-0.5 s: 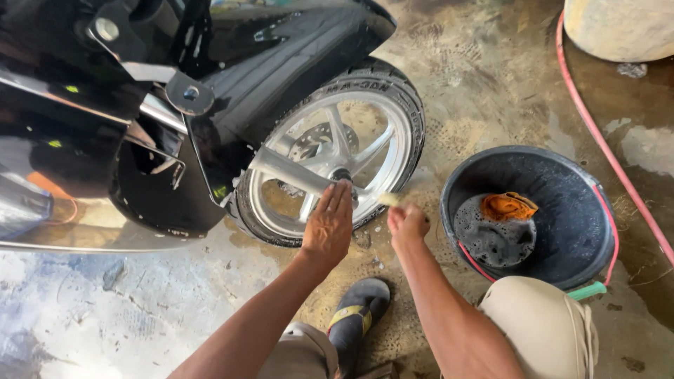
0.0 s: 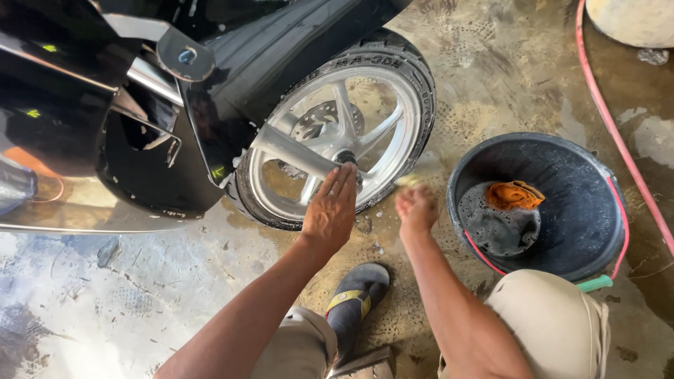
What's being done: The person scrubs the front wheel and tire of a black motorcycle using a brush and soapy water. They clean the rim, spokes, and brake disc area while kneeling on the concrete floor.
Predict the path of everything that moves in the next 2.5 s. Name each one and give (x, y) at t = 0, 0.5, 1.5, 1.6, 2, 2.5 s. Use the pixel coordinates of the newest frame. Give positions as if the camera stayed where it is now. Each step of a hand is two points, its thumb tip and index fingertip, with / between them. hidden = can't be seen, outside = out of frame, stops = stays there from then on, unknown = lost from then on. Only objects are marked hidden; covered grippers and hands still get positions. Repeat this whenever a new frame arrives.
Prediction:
small brush with pale bristles and dark handle: (410, 186) (393, 203) (361, 217) (336, 227) (286, 222) (267, 235)
left hand: (342, 215)/(354, 176) (336, 218)/(351, 184) (281, 252)/(290, 218) (286, 248)/(293, 220) (250, 223)/(248, 209) (235, 221)/(226, 188)
right hand: (424, 185)/(423, 186) (386, 213)/(384, 206) (353, 224)/(350, 220) (329, 234)/(324, 227) (282, 223)/(277, 222) (277, 246)/(267, 246)

